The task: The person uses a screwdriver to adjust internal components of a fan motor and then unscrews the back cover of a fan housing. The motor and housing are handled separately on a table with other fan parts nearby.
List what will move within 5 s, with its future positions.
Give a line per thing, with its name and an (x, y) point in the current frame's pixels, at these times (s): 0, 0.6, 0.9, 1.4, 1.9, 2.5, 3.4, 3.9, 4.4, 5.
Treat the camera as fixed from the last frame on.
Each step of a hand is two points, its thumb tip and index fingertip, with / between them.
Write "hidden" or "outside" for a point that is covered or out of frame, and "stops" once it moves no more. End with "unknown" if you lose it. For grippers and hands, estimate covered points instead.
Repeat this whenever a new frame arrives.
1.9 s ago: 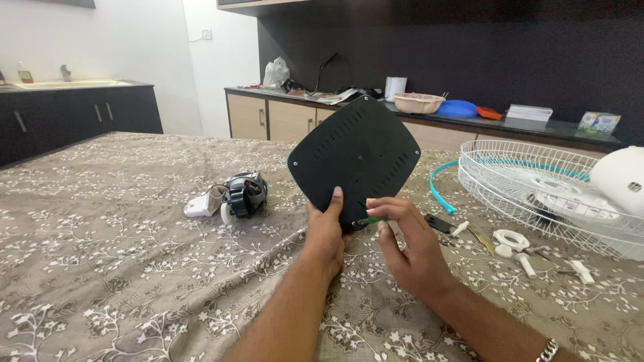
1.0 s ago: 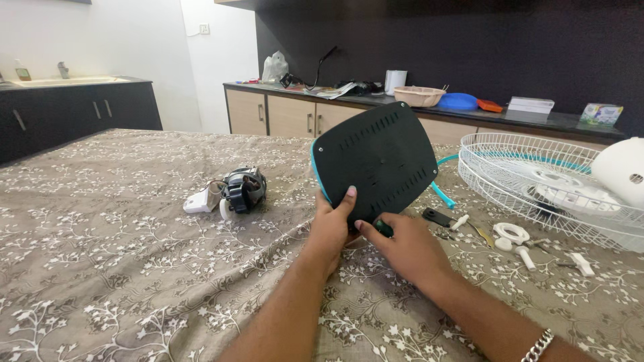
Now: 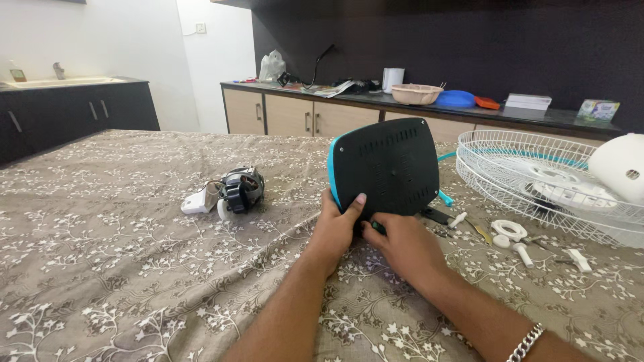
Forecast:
black and turquoise fan base: (384, 172) (384, 178) (375, 175) (348, 167) (348, 164) (330, 145) (301, 166) (324, 154) stops
green-handled screwdriver: (377, 226) (380, 226) (397, 222) (447, 235) (436, 202) (409, 189) (420, 193) (408, 195) stops
left hand: (360, 194)/(341, 184) (362, 196)/(347, 187) (331, 184)/(314, 182) (303, 179)/(294, 183) (310, 180)/(295, 179) (356, 184)/(316, 181) (346, 185)/(325, 183) (365, 193)/(329, 192) (365, 192)/(336, 183) (364, 191)/(334, 185)
right hand: (363, 226)/(374, 234) (365, 236)/(373, 228) (380, 233)/(384, 229) (433, 255)/(437, 250) (408, 211)/(418, 207) (387, 180)/(386, 194) (411, 196)/(416, 189) (392, 200)/(396, 196) stops

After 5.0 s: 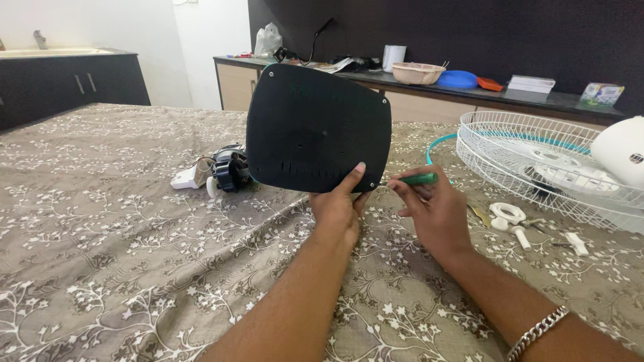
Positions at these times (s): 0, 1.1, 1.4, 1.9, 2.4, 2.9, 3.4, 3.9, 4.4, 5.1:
green-handled screwdriver: (412, 180) (402, 186) (400, 187) (404, 183) (389, 185) (389, 177) (397, 180) (399, 177) (400, 180) (388, 189)
right hand: (395, 184)/(402, 178) (386, 190)/(396, 185) (381, 189)/(396, 184) (389, 186)/(400, 158) (381, 192)/(381, 177) (386, 188)/(383, 163) (391, 188)/(390, 167) (393, 188)/(394, 165) (400, 185)/(398, 168) (387, 195)/(389, 185)

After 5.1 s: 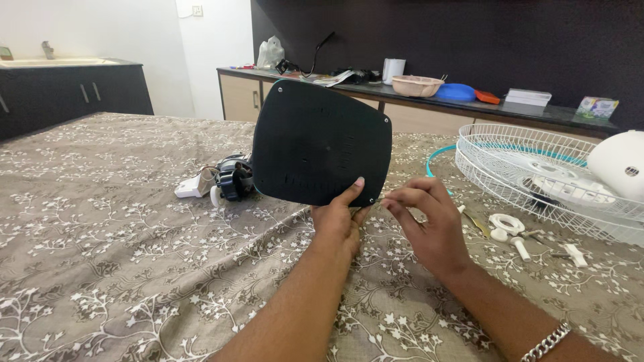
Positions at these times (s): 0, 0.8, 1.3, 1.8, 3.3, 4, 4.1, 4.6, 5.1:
black and turquoise fan base: (321, 145) (317, 146) (325, 144) (326, 145) (322, 144) (361, 130) (357, 129) (357, 129) (322, 137)
green-handled screwdriver: (387, 200) (411, 189) (425, 182) (412, 190) (412, 198) (408, 211) (408, 208) (409, 207) (430, 212)
left hand: (362, 184)/(329, 180) (359, 180)/(329, 183) (365, 186)/(329, 180) (366, 186)/(331, 183) (363, 184)/(329, 177) (387, 188)/(367, 166) (385, 186)/(368, 165) (386, 188)/(353, 166) (363, 182)/(327, 170)
right hand: (387, 206)/(388, 196) (384, 209)/(378, 195) (437, 176)/(434, 170) (403, 194)/(410, 183) (404, 202)/(402, 194) (391, 200)/(393, 212) (391, 200)/(394, 212) (390, 214)/(398, 208) (411, 225)/(413, 218)

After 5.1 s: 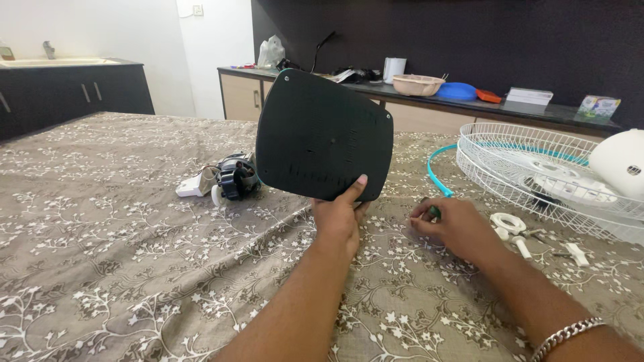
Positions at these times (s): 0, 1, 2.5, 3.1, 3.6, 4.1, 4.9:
black and turquoise fan base: (324, 137) (350, 133) (385, 127) (344, 129) (355, 125) (375, 157) (373, 145)
green-handled screwdriver: (433, 212) (446, 195) (420, 200) (407, 194) (381, 213) (373, 238) (375, 233)
left hand: (365, 181)/(329, 169) (366, 177)/(341, 162) (378, 181)/(343, 173) (346, 178)/(302, 170) (338, 167)/(325, 158) (343, 170)/(323, 167) (337, 163)/(321, 160)
right hand: (413, 225)/(416, 218) (423, 187)/(425, 183) (397, 190)/(391, 204) (415, 177)/(409, 193) (382, 200)/(367, 212) (366, 225)/(354, 232) (370, 221)/(360, 224)

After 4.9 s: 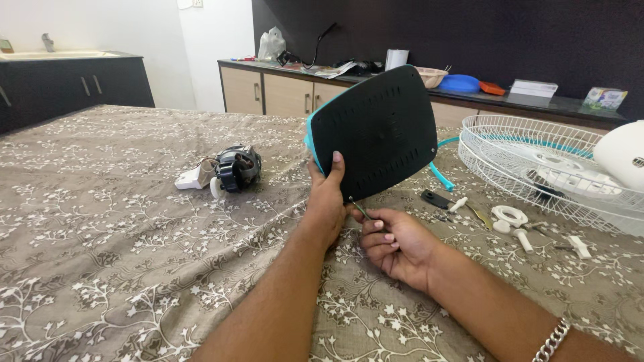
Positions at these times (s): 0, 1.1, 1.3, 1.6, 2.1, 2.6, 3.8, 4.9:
black and turquoise fan base: (372, 134) (393, 133) (390, 128) (395, 131) (392, 130) (399, 132) (391, 129) (393, 124)
green-handled screwdriver: (374, 223) (385, 236) (384, 235) (377, 231) (387, 237) (389, 232) (369, 207) (388, 201)
left hand: (335, 152)/(320, 150) (352, 150)/(335, 140) (347, 152)/(335, 142) (355, 154)/(333, 143) (355, 151)/(337, 137) (358, 159)/(339, 147) stops
right hand: (370, 211)/(359, 215) (372, 209)/(361, 217) (368, 214)/(360, 218) (366, 213)/(354, 215) (369, 209)/(359, 219) (373, 205)/(361, 215) (369, 216)/(375, 202) (373, 197)/(363, 210)

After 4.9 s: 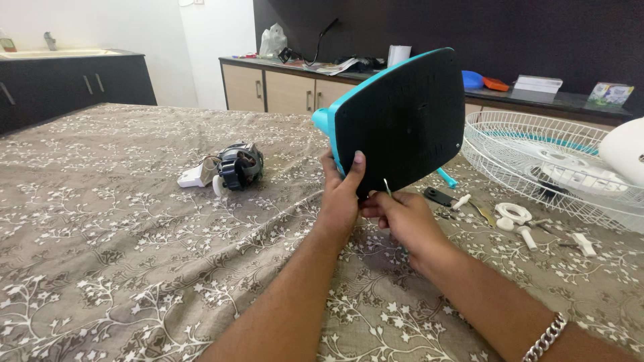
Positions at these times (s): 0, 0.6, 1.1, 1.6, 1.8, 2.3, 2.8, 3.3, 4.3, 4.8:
black and turquoise fan base: (395, 122) (380, 125) (319, 110) (351, 132) (363, 142) (367, 147) (369, 148) (370, 148) (372, 145) (372, 143)
green-handled screwdriver: (390, 199) (395, 213) (390, 191) (372, 184) (372, 202) (363, 213) (358, 205) (358, 209) (376, 200) (374, 197)
left hand: (357, 154)/(340, 145) (342, 145)/(330, 139) (301, 153)/(298, 165) (325, 153)/(327, 157) (328, 153)/(328, 160) (331, 151)/(348, 159) (330, 150)/(334, 159) (332, 149)/(334, 161) (333, 148)/(333, 159) (309, 148)/(337, 154)
right hand: (376, 196)/(366, 209) (387, 188)/(370, 187) (381, 200)/(372, 180) (380, 189)/(371, 185) (359, 199)/(362, 191) (361, 217)/(359, 210) (363, 209)/(358, 211) (362, 212)/(358, 212) (368, 201)/(371, 198) (367, 188)/(386, 192)

